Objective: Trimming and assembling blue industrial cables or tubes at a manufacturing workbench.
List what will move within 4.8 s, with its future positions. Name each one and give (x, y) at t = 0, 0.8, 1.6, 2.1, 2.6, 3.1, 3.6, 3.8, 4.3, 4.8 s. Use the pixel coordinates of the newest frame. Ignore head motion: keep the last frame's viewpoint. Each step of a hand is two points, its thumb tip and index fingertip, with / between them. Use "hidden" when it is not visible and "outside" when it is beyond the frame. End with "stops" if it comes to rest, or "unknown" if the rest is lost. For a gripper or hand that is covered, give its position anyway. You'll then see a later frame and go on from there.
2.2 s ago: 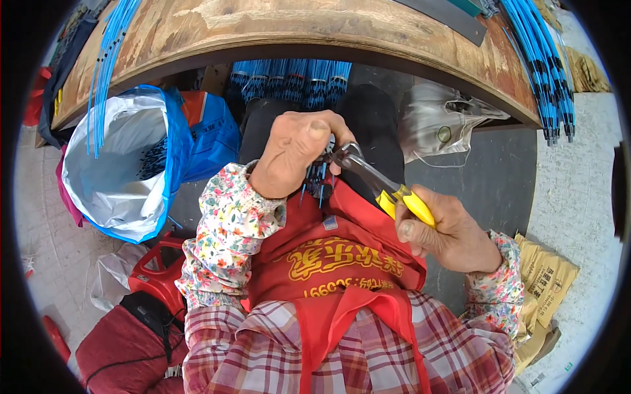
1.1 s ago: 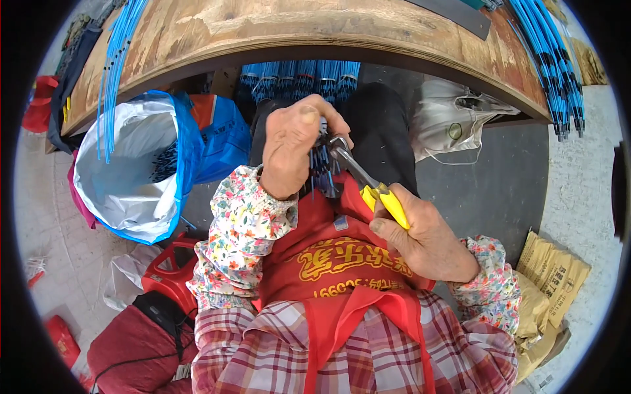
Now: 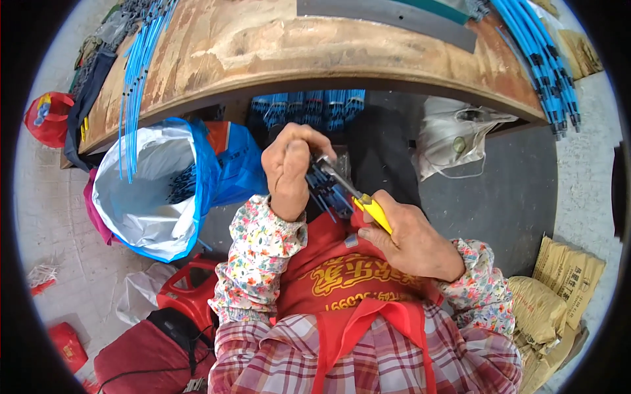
yellow-handled cutting pincers: (357, 195) (396, 47) stops
bundle of blue umbrella ribs: (323, 183) (245, 172) (387, 203) (477, 190) (368, 178) (298, 185) (269, 199) (274, 196) (279, 204) (289, 197)
left hand: (300, 144)/(320, 144) (132, 148)/(138, 145) (187, 122)/(203, 130) (356, 232)/(348, 215) (374, 212)/(348, 174) (287, 187)/(311, 181) (261, 202)/(284, 204) (289, 188)/(307, 188) (300, 202)/(310, 198) (298, 211)/(312, 199)
right hand: (365, 231)/(375, 211) (388, 138)/(393, 121) (392, 263)/(410, 156) (409, 205)/(425, 188) (339, 217)/(364, 184) (359, 222)/(363, 158) (323, 243)/(319, 218) (320, 219)/(321, 210) (326, 222)/(331, 219) (323, 223)/(329, 211)

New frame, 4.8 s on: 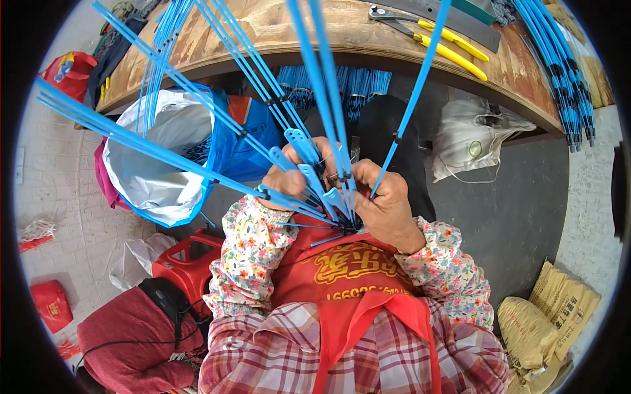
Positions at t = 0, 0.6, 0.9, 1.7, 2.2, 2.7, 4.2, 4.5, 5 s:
bundle of blue umbrella ribs: (304, 163) (316, 144) (306, 133) (304, 128) (284, 135) (292, 157) (255, 137) (252, 148) (248, 133)
gray plastic umbrella runner: hidden hidden hidden hidden outside (337, 165) hidden hidden hidden
left hand: (311, 174)/(326, 168) (327, 162)/(335, 162) (313, 151)/(326, 146) (316, 150)/(320, 145) (280, 157)/(298, 145) (278, 168)/(298, 169) (269, 169)/(290, 148) (259, 178)/(283, 160) (266, 168)/(284, 162)
right hand: (334, 195)/(341, 183) (357, 192)/(366, 181) (420, 84)/(419, 89) outside outside (352, 178)/(345, 160) unknown

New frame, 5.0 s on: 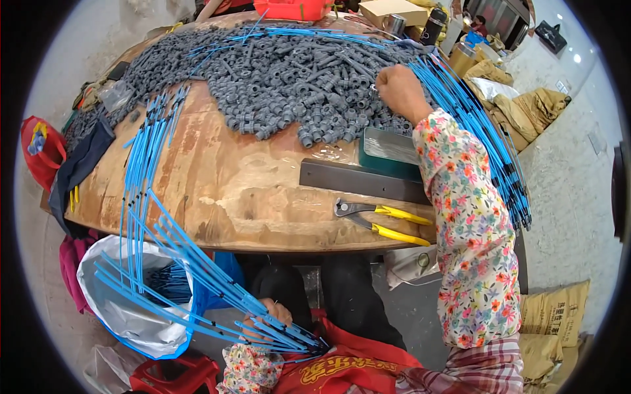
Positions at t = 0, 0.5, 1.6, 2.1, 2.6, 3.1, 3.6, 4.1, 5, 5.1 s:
bundle of blue umbrella ribs: (235, 300) (236, 314) (235, 310) (239, 313) (241, 308) (248, 314) (246, 317) (241, 319) (298, 315) (302, 317)
gray plastic umbrella runner: hidden hidden hidden hidden (358, 74) (340, 215) (342, 226) (333, 249) (322, 305) (327, 308)
left hand: (257, 329)/(271, 324) (249, 322)/(270, 322) (254, 318)/(271, 315) (249, 321)/(267, 324) (252, 328)/(270, 323) (249, 333)/(270, 314) (248, 335)/(268, 317) (256, 336)/(256, 330) (312, 328)/(310, 320) (318, 331)/(315, 325)
right hand: (382, 85)/(379, 85) (359, 63)/(366, 61) (366, 73)/(369, 73) (366, 75)/(374, 72) (357, 83)/(361, 79) (353, 230)/(347, 225) (344, 243)/(341, 235) (332, 272)/(336, 260) (325, 323)/(325, 316) (333, 323)/(332, 316)

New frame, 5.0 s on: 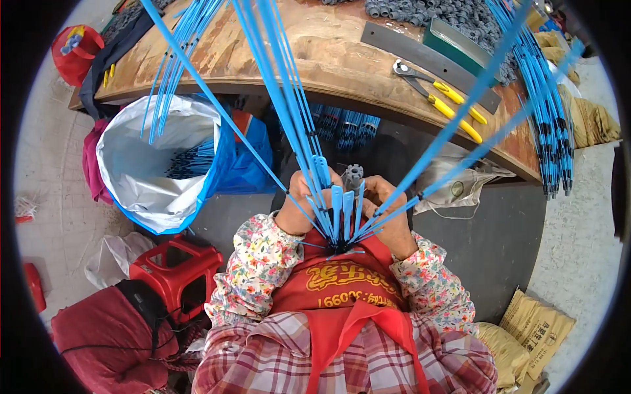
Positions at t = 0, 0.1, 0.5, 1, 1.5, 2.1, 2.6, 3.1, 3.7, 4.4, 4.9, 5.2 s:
bundle of blue umbrella ribs: (325, 182) (329, 184) (346, 199) (321, 196) (252, 224) (252, 232) (248, 228) (244, 231) (244, 236) (247, 239) (245, 229) (247, 229)
gray plastic umbrella runner: (353, 178) (358, 184) (369, 198) (346, 196) (305, 219) (299, 228) (296, 227) (292, 227) (294, 226) (296, 231) (295, 223) (297, 227)
left hand: (339, 195)/(337, 190) (344, 201)/(341, 198) (351, 224)/(348, 215) (332, 212)/(333, 205) (287, 223)/(298, 198) (277, 229)/(291, 211) (274, 229)/(289, 212) (270, 227)/(288, 210) (271, 233)/(291, 205) (274, 237)/(292, 213) (275, 230)/(290, 209) (278, 234)/(287, 212)
right hand: (352, 201)/(353, 192) (359, 203)/(360, 194) (364, 217)/(365, 208) (353, 222)/(355, 213) (322, 233)/(325, 222) (325, 238)/(329, 225) (326, 240)/(322, 229) (315, 237)/(319, 228) (312, 239)/(319, 227) (316, 238)/(323, 230) (317, 228)/(323, 220) (317, 237)/(321, 234)

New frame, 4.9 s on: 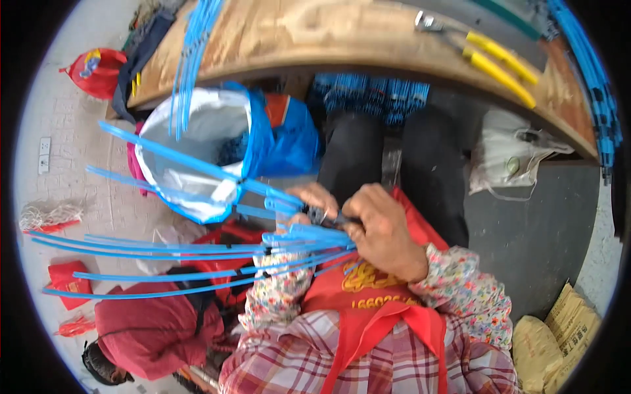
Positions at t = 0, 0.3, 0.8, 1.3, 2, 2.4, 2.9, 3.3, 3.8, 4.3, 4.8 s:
bundle of blue umbrella ribs: (271, 225) (275, 224) (275, 219) (268, 235) (272, 236) (276, 235) (282, 229) (323, 186) (392, 188) (401, 197) (382, 161)
gray plastic umbrella runner: (324, 217) (327, 222) (320, 215) (313, 223) (319, 224) (324, 217) (323, 216) (360, 203) (400, 206) (405, 220) (383, 182)
left hand: (302, 225)/(317, 203) (308, 228)/(318, 205) (306, 218)/(316, 194) (301, 225)/(311, 205) (302, 226)/(317, 208) (313, 232)/(317, 205) (319, 229)/(314, 204) (342, 206)/(344, 174) (404, 228)/(392, 164) (402, 231)/(400, 177) (402, 201)/(385, 152)
right hand: (350, 222)/(353, 214) (349, 231)/(352, 229) (336, 231)/(334, 223) (320, 244)/(327, 236) (326, 239)/(334, 236) (335, 229)/(344, 229) (337, 227)/(352, 224) (361, 214)/(369, 198) (402, 216)/(399, 198) (407, 226)/(401, 211) (432, 191)/(439, 165)

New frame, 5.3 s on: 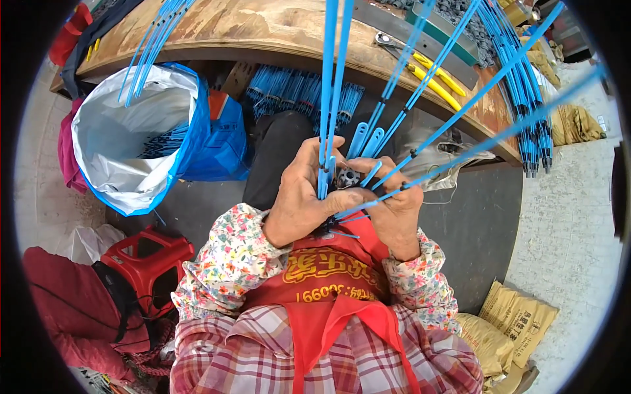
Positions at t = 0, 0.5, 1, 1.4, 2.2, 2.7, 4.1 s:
bundle of blue umbrella ribs: (357, 158) (360, 155) (359, 164) (358, 169) (401, 181) (420, 209) (397, 107)
gray plastic umbrella runner: (347, 178) (352, 174) (351, 183) (350, 186) (377, 188) (391, 214) (384, 127)
left hand: (358, 195)/(338, 144) (347, 198)/(336, 182) (348, 195)/(328, 186) (348, 201)/(331, 188) (361, 211)/(361, 210) (378, 227)/(369, 227) (330, 161)/(323, 154)
right hand: (353, 187)/(355, 163) (352, 185)/(354, 164) (351, 190)/(354, 170) (347, 199)/(351, 175) (377, 202)/(380, 175) (393, 230)/(397, 200) (372, 134)/(384, 121)

